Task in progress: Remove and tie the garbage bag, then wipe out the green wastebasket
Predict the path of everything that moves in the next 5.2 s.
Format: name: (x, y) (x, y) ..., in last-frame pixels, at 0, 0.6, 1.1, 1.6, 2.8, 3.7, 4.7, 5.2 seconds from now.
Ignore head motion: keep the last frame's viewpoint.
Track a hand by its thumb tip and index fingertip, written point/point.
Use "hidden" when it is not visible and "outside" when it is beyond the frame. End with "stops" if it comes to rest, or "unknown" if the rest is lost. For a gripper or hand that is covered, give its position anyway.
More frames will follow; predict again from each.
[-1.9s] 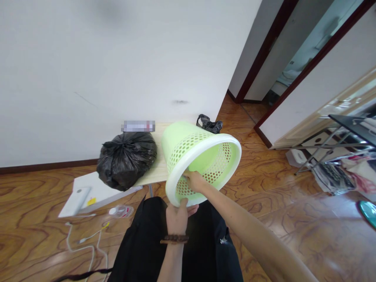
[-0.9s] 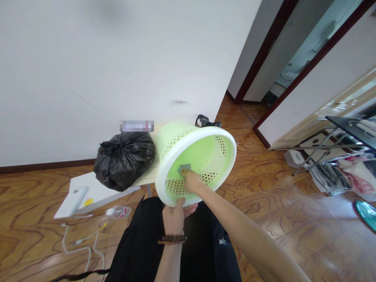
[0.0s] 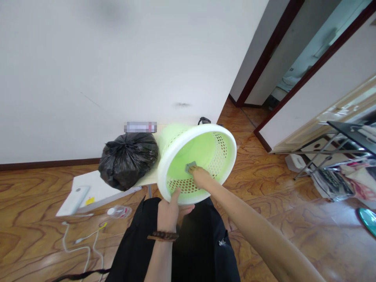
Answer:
small gray-green cleaning cloth: (191, 167) (186, 168) (186, 170) (193, 167) (205, 154) (196, 166) (187, 162) (190, 163)
left hand: (184, 190)/(183, 191) (188, 197)/(187, 195) (188, 197)/(186, 195) (189, 197)/(188, 195) (186, 197)/(185, 195) (188, 192)/(182, 191) (183, 199)/(180, 194) (186, 199)/(181, 194)
right hand: (196, 177)/(189, 169) (188, 176)/(184, 168) (190, 177)/(184, 172) (195, 178)/(191, 168) (205, 165)/(203, 164) (197, 174)/(193, 171) (189, 166)/(186, 164) (180, 172)/(175, 168)

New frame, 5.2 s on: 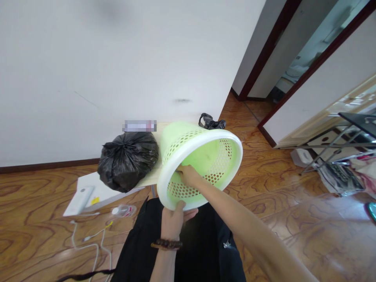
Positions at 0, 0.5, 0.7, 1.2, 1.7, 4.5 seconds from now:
green plastic wastebasket: (197, 161) (199, 160) (192, 162) (192, 163) (195, 163) (193, 145)
small gray-green cleaning cloth: (191, 162) (195, 164) (196, 164) (192, 167) (182, 172) (199, 149)
left hand: (187, 202)/(183, 196) (188, 203)/(185, 196) (187, 202)/(186, 197) (186, 202)/(185, 197) (190, 203)/(186, 195) (185, 180)/(184, 180)
right hand: (181, 172)/(176, 168) (184, 180)/(176, 173) (198, 174)/(192, 167) (197, 174)/(189, 169) (185, 180)/(177, 173) (190, 159)/(189, 158)

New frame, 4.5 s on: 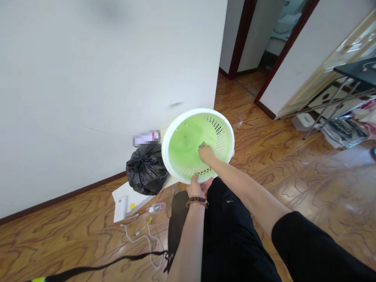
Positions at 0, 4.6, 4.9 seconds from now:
green plastic wastebasket: (197, 146) hidden (201, 156)
small gray-green cleaning cloth: (202, 146) (204, 154) (197, 165)
right hand: (197, 156)/(196, 155) (206, 163)/(202, 160) (201, 169)/(197, 168)

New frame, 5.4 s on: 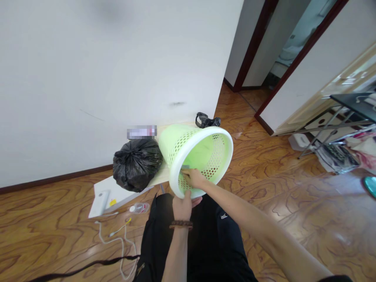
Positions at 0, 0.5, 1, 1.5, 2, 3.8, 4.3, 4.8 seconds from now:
green plastic wastebasket: (196, 156) (193, 157) (189, 157) (195, 157) (192, 155) (193, 157) (192, 158) (188, 154)
small gray-green cleaning cloth: (185, 168) (181, 167) (180, 169) (186, 167) (197, 156) (183, 168) (184, 166) (193, 158)
left hand: (191, 191)/(189, 189) (191, 191)/(190, 188) (189, 191)/(188, 188) (193, 191)/(191, 189) (187, 185)/(184, 184) (185, 189)/(183, 184) (185, 190)/(180, 185) (176, 180)/(175, 180)
right hand: (189, 174)/(183, 172) (187, 173)/(181, 169) (186, 176)/(180, 174) (189, 174)/(185, 171) (198, 164)/(197, 164) (187, 173)/(184, 173) (188, 172)/(185, 171) (193, 169)/(192, 167)

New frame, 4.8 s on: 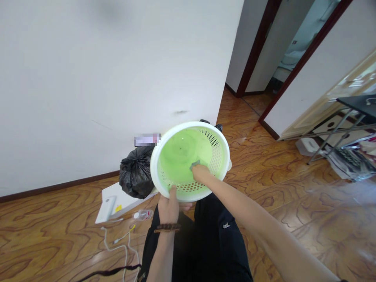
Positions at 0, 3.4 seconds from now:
green plastic wastebasket: (190, 161) (199, 166)
left hand: (177, 188)/(176, 188) (180, 142)/(178, 149)
right hand: (195, 176)/(194, 174) (188, 171)/(189, 168)

